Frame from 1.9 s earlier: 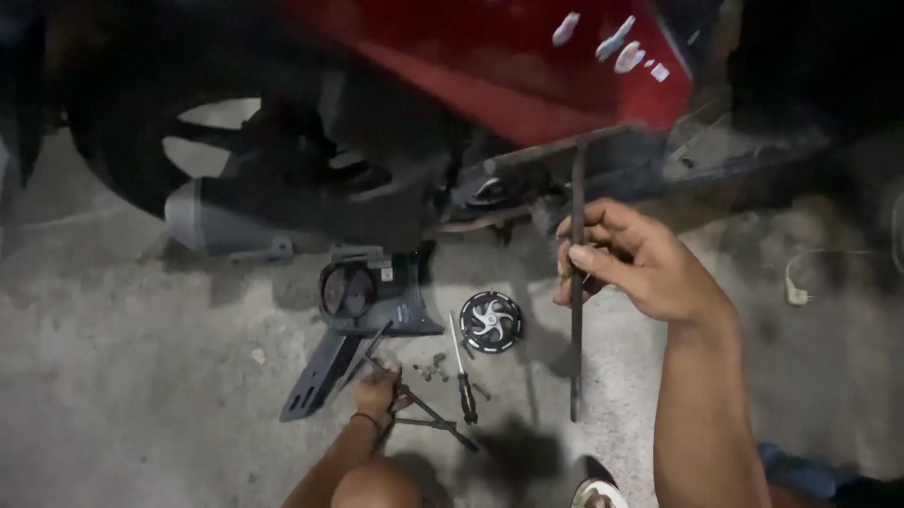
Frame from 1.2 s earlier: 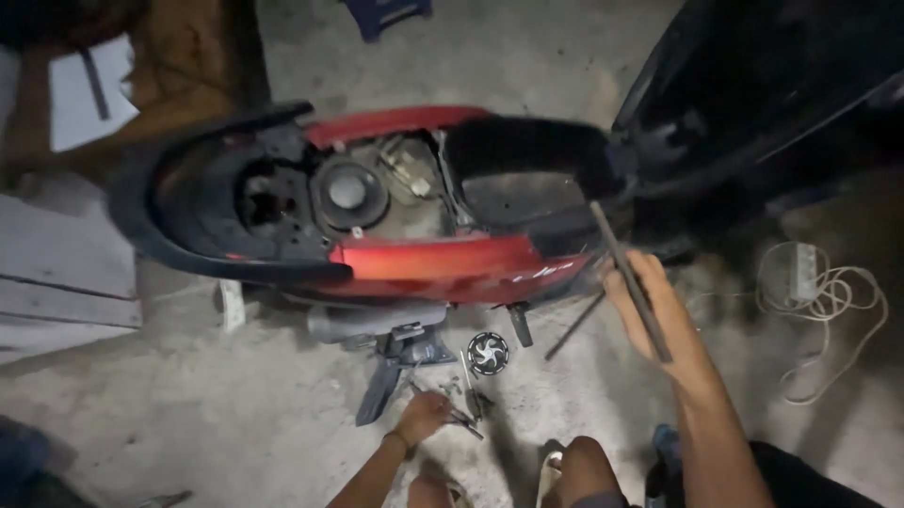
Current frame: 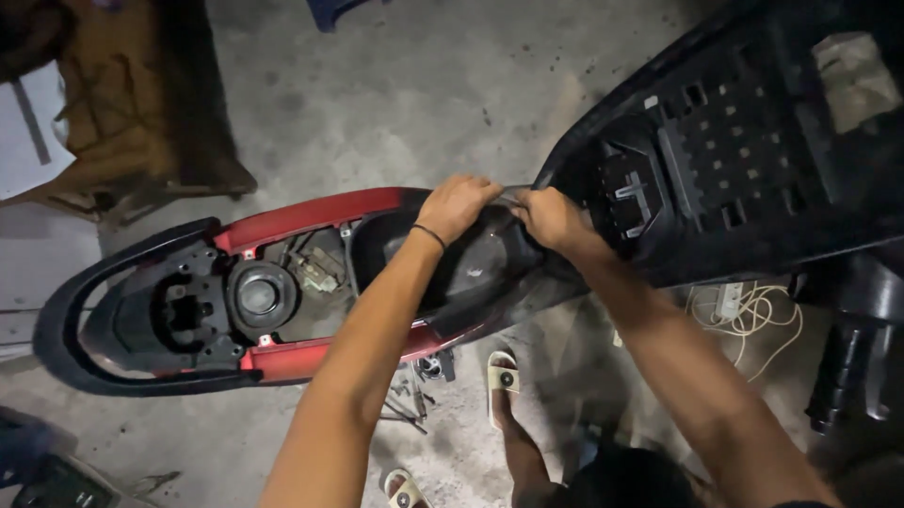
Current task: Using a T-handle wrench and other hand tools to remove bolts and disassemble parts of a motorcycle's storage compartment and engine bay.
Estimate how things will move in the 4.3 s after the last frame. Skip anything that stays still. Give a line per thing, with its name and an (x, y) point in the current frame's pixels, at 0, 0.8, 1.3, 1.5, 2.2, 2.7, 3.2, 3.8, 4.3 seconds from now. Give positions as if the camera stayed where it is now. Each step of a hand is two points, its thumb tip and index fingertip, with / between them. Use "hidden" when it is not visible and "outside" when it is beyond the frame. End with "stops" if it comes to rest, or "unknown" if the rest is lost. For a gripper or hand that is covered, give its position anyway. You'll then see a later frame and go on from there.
dark metal T-handle wrench: (508, 202) (500, 206) (480, 202) (494, 198) (491, 191) (491, 198) (507, 195) (516, 206) (527, 210)
left hand: (489, 194)/(495, 196) (481, 199)/(486, 201) (468, 206)/(450, 182) (475, 258)/(468, 257) (482, 238)/(482, 244) (480, 240)/(483, 245) (483, 241)/(487, 247) (489, 242)/(491, 246) (485, 272)/(497, 239)
right hand: (514, 210)/(520, 209) (504, 216)/(509, 218) (494, 212)/(499, 214) (498, 205)/(502, 205) (493, 198)/(494, 197) (496, 204)/(497, 204) (508, 206)/(514, 202) (511, 211)/(523, 213) (524, 218)/(534, 222)

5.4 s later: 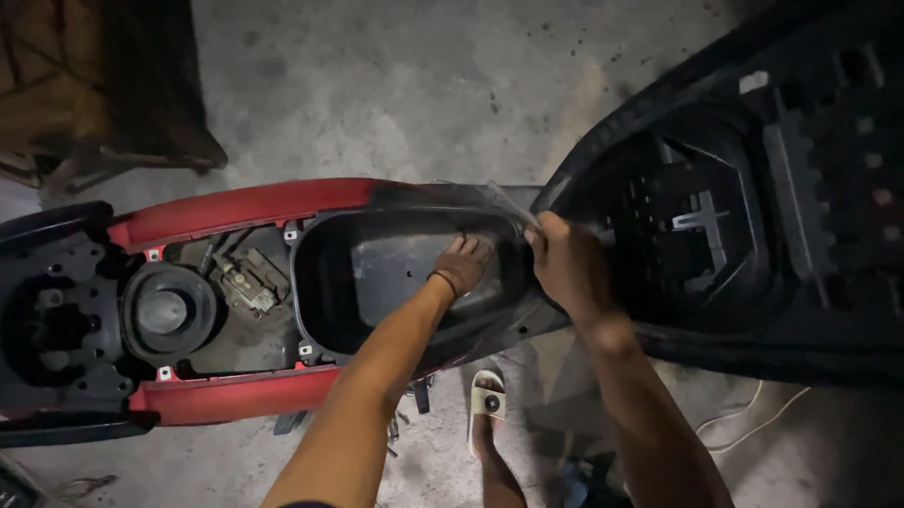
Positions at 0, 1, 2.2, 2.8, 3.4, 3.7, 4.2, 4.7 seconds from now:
left hand: (475, 269)/(480, 261) (493, 300)/(481, 300) (472, 300)/(486, 297) (475, 273)/(478, 268) (472, 264)/(481, 249) (467, 262)/(480, 250) (471, 272)/(473, 263) (479, 268)/(479, 257)
right hand: (528, 238)/(536, 235) (527, 233)/(540, 246) (524, 227)/(536, 239) (529, 251)/(536, 253) stops

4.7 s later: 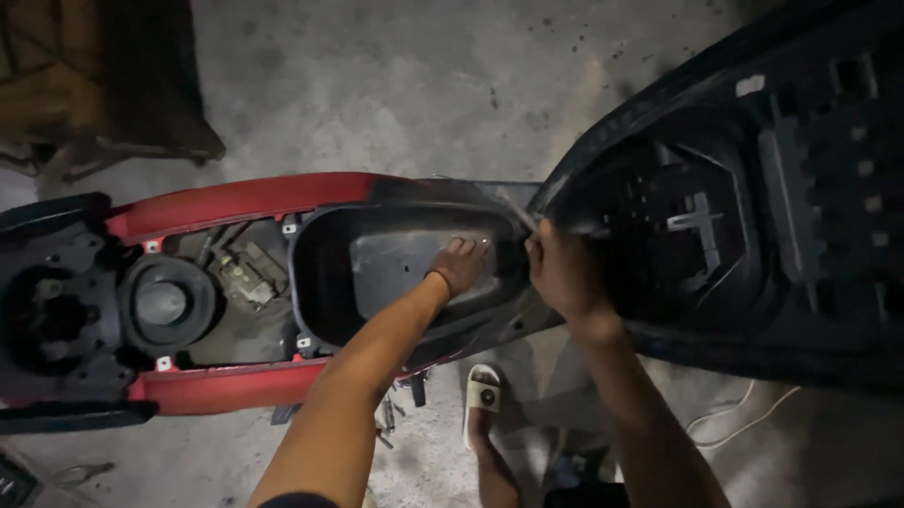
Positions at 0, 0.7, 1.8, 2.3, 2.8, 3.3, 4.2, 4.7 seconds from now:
dark metal T-handle wrench: (531, 226) (430, 344) (344, 413) (332, 393) (313, 409) (336, 429) (350, 472) (350, 472)
dark metal T-handle wrench: hidden hidden (347, 446) (380, 395) (378, 381) (376, 382) (324, 404) (325, 474)
left hand: (478, 263)/(478, 253) (358, 377)/(351, 346) (328, 412)/(335, 409) (337, 387)/(342, 382) (311, 413)/(306, 414) (334, 404)/(327, 401) (325, 404)/(321, 389) (324, 468)/(318, 452)
right hand: (528, 243)/(538, 250) (444, 342)/(457, 343) (353, 416)/(358, 410) (383, 384)/(386, 383) (380, 391)/(386, 382) (374, 388)/(382, 381) (325, 433)/(331, 419) (344, 464)/(350, 427)

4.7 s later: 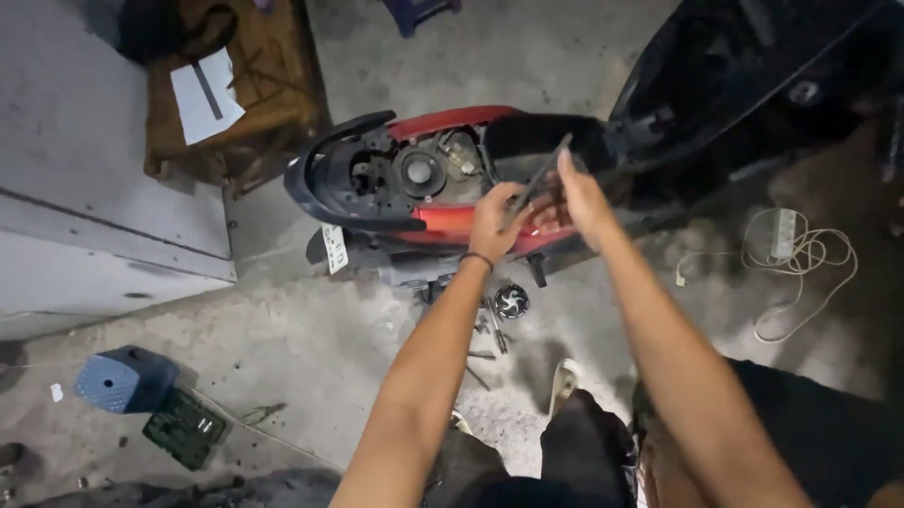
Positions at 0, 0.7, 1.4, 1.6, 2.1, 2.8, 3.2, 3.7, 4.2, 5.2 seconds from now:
dark metal T-handle wrench: (537, 195) (576, 106) (571, 123) (575, 121) (575, 124) (580, 127) (573, 133) (568, 134) (572, 129) (560, 139)
left hand: (531, 203)/(527, 192) (578, 106)/(567, 72) (576, 118)/(573, 125) (578, 116)/(575, 123) (574, 116)/(571, 127) (577, 115)/(583, 113) (566, 128)/(566, 133) (562, 122)/(563, 127) (566, 121)/(567, 126) (561, 129)/(556, 132)
right hand: (560, 153)/(540, 181) (584, 109)/(586, 110) (580, 126)/(572, 124) (582, 121)/(574, 119) (579, 126)/(577, 128) (580, 130)/(580, 135) (583, 134)/(587, 135) (577, 142)/(583, 142) (580, 135)/(581, 139) (562, 147)/(567, 150)

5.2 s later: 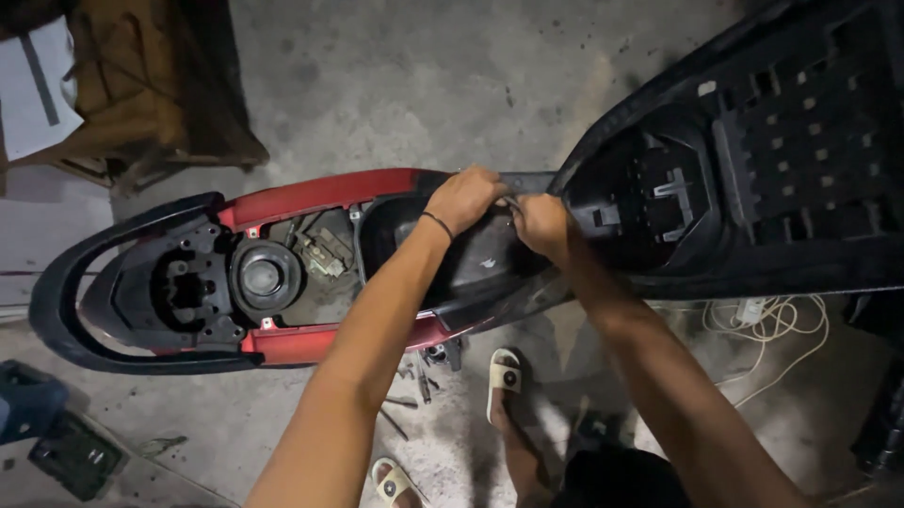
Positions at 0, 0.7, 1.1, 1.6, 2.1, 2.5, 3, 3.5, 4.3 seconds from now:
dark metal T-handle wrench: (508, 200) (526, 205) (527, 206) (529, 207) (525, 210) (520, 212) (528, 208) (540, 203) (529, 201)
left hand: (504, 199)/(498, 201) (528, 212)/(516, 201) (529, 210)/(520, 202) (529, 214)/(518, 206) (529, 214)/(514, 208) (525, 216)/(506, 210) (529, 216)/(514, 211) (544, 207)/(531, 199) (533, 211)/(515, 200)
right hand: (511, 209)/(519, 210) (527, 207)/(544, 217) (523, 209)/(539, 203) (524, 216)/(536, 202) (522, 222)/(532, 208) (527, 217)/(535, 215) (525, 217)/(538, 210) (537, 215)/(548, 209) (522, 205)/(534, 209)

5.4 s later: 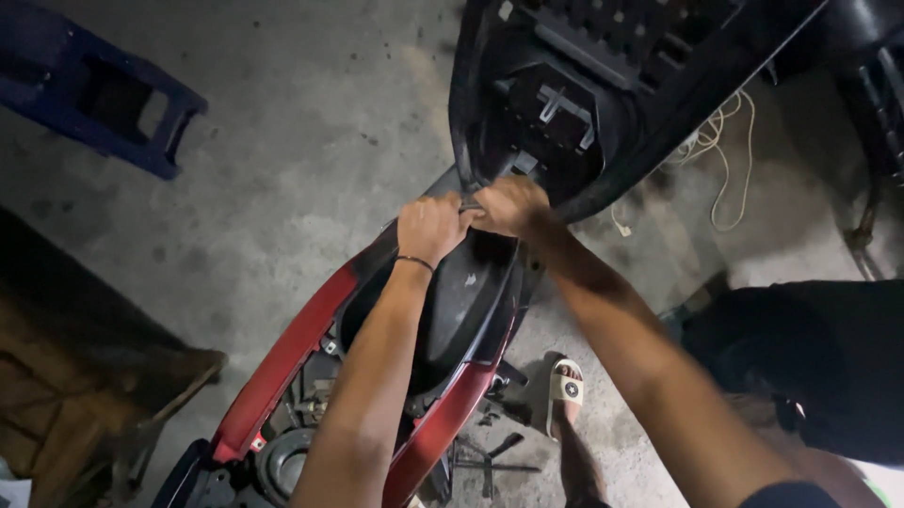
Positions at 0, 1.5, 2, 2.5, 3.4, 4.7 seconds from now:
dark metal T-handle wrench: (470, 206) (472, 191) (468, 169) (464, 148) (478, 157) (461, 136)
left hand: (475, 214)/(450, 211) (468, 199)/(464, 189) (459, 228)/(457, 220) (471, 158)/(471, 146) (477, 135)/(463, 112) (464, 134)/(451, 111)
right hand: (471, 218)/(492, 214) (469, 198)/(472, 163) unknown

